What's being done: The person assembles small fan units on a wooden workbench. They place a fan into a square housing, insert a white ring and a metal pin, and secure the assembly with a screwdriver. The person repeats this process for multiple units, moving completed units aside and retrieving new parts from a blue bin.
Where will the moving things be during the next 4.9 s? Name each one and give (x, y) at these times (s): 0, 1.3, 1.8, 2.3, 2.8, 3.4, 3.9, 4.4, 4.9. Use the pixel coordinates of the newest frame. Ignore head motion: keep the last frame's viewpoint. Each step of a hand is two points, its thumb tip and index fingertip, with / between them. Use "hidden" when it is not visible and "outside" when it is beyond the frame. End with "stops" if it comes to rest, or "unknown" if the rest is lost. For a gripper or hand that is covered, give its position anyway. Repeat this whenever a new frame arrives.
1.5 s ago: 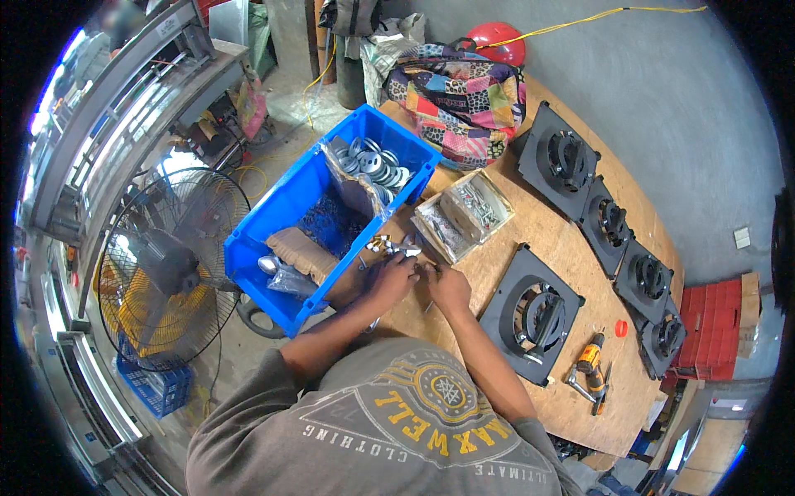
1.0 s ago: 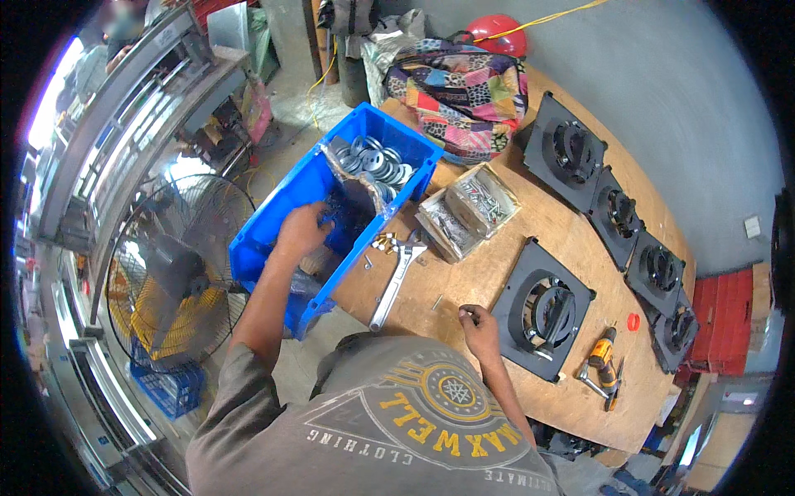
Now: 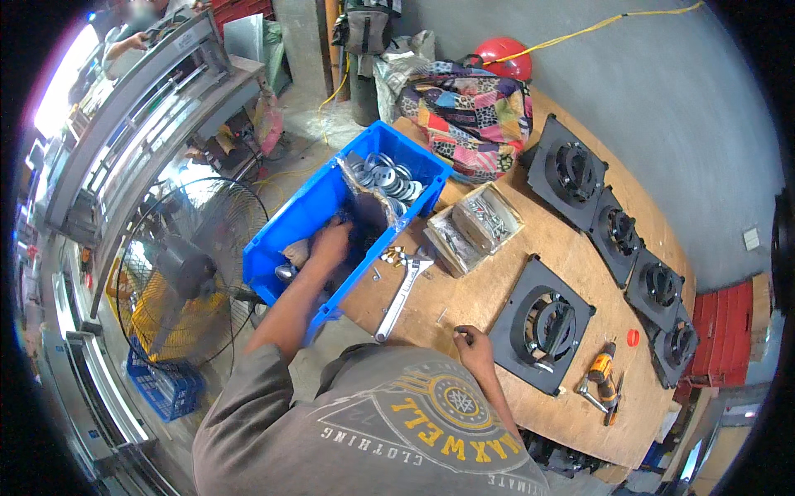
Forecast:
small brass fitting: hidden hidden hidden hidden hidden hidden hidden (449, 316) (430, 320)
left hand: (342, 236)/(348, 229) (331, 222)/(329, 217) (341, 223)/(336, 223) (344, 228)/(339, 225) (346, 226)/(342, 223) (346, 228)/(341, 225) (350, 228)/(344, 226) (447, 325)/(448, 308) (427, 325)/(426, 307)
right hand: (455, 335)/(457, 332) (470, 317)/(471, 306) (535, 288)/(574, 254) (604, 332)/(637, 327) (598, 338)/(629, 332) (631, 384)/(636, 386) (632, 376)/(642, 379) (466, 324)/(459, 318) (432, 320)/(432, 318)

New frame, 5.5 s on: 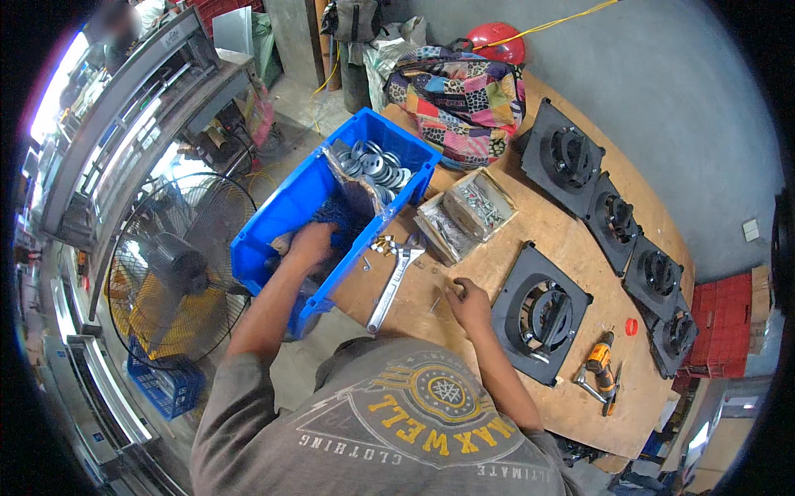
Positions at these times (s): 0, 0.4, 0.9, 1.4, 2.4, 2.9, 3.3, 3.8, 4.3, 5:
small brass fitting: (420, 307) (418, 304) (415, 299) (412, 298) (405, 297) (409, 298) (411, 299) (414, 300) hidden hidden
left hand: (327, 245)/(331, 234) (331, 229)/(331, 225) (404, 304)/(407, 272) (349, 239)/(349, 216) (400, 281)/(405, 263) (324, 225)/(322, 217) (327, 234)/(319, 229) (399, 294)/(394, 278) (323, 232)/(328, 214) (332, 228)/(326, 219)
right hand: (449, 292)/(458, 286) (464, 330)/(465, 322) (407, 309)/(407, 298) (432, 296)/(437, 284) (414, 304)/(416, 282) (432, 303)/(436, 295) (431, 302)/(437, 288) (419, 298)/(421, 289) (424, 290)/(422, 286) (419, 291)/(423, 278)

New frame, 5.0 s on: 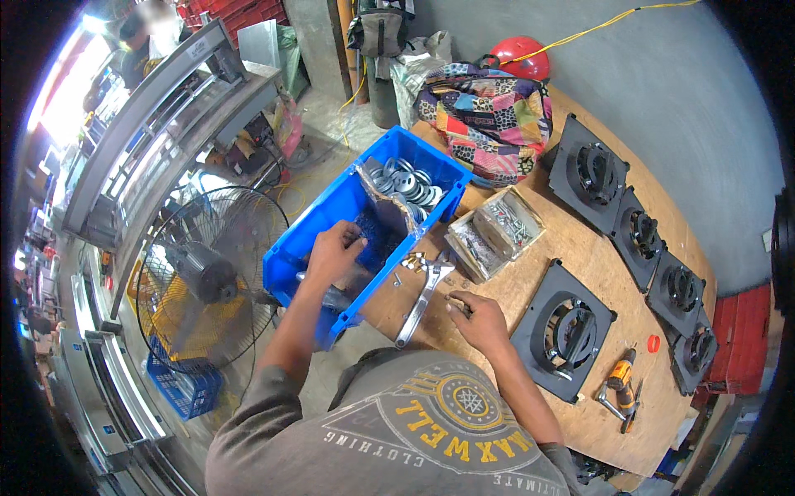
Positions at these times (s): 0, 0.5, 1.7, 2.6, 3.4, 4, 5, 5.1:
small brass fitting: hidden (421, 293) hidden (486, 332) hidden hidden hidden hidden
small dark coil spring: (352, 236) (413, 291) hidden hidden hidden hidden hidden hidden
left hand: (364, 244)/(357, 234) (417, 303)/(419, 280) (352, 254)/(347, 240) (490, 340)/(493, 325) (459, 180)/(452, 163) (382, 187)/(373, 178) (403, 260)/(399, 253) (411, 262)/(406, 254)
right hand: (448, 308)/(453, 295) (424, 297)/(420, 283) (446, 294)/(450, 295) (537, 380)/(537, 378) (552, 421)/(553, 417) (564, 409)/(563, 406) (559, 400)/(563, 395) (561, 395)/(566, 389)

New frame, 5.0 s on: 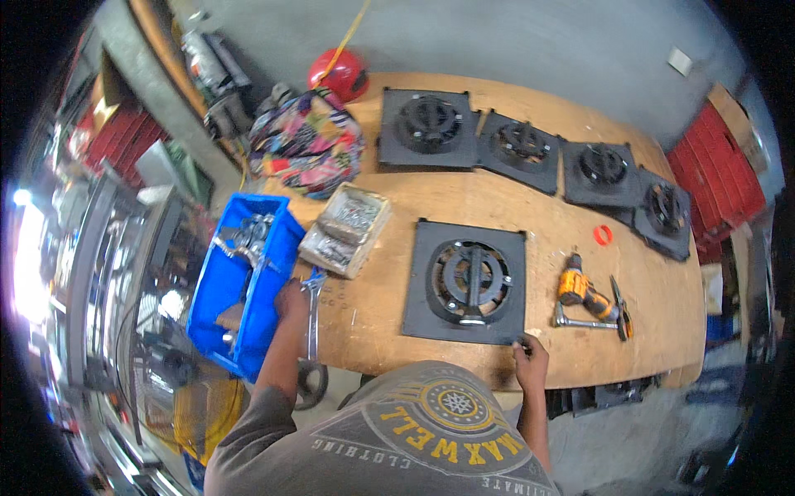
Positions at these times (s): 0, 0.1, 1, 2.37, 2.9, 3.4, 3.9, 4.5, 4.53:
small brass fitting: hidden hidden (479, 326) (472, 326) (473, 320) (481, 336) (473, 344) (486, 330) (487, 330)
small dark coil spring: hidden hidden (494, 327) hidden hidden (480, 321) (478, 327) hidden hidden
left hand: (302, 291)/(297, 287) (303, 290)/(297, 285) (469, 334)/(472, 315) (469, 336)/(473, 319) (472, 332)/(478, 313) (478, 345)/(477, 308) (472, 357)/(482, 319) (480, 344)/(474, 342) (480, 344)/(474, 339)
right hand: (515, 346)/(520, 339) (509, 341)/(515, 332) (487, 333)/(485, 324) (476, 341)/(471, 338) (530, 332)/(525, 314) (484, 345)/(483, 333) (480, 337)/(479, 338) (491, 334)/(490, 331) (491, 333)/(491, 331)

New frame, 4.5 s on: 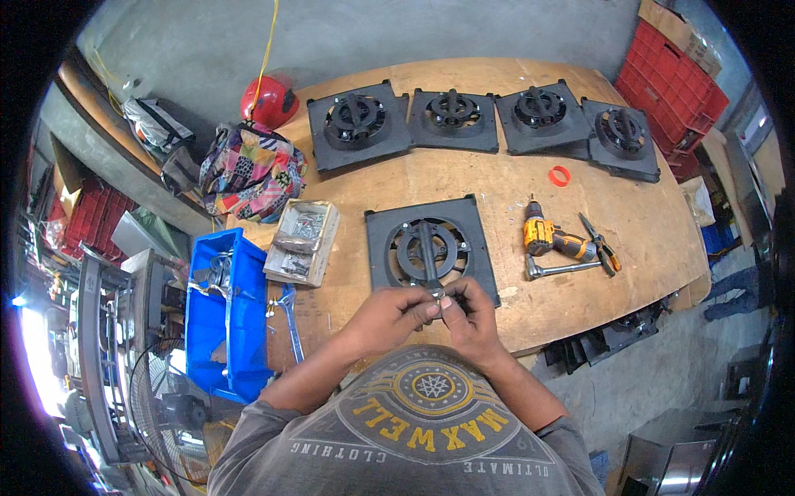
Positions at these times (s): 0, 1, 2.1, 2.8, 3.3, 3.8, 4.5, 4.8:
small brass fitting: (439, 299) (414, 290) (444, 282) (461, 326) (480, 272) (471, 260) stops
left hand: (435, 314)/(431, 311) (406, 292)/(407, 288) (439, 303)/(443, 287) (427, 306)/(448, 284) (464, 266)/(482, 246) stops
right hand: (442, 301)/(443, 299) (451, 303)/(447, 293) (453, 284)/(434, 276) (459, 321)/(459, 318) (473, 275)/(479, 267) (469, 265)/(473, 260) stops

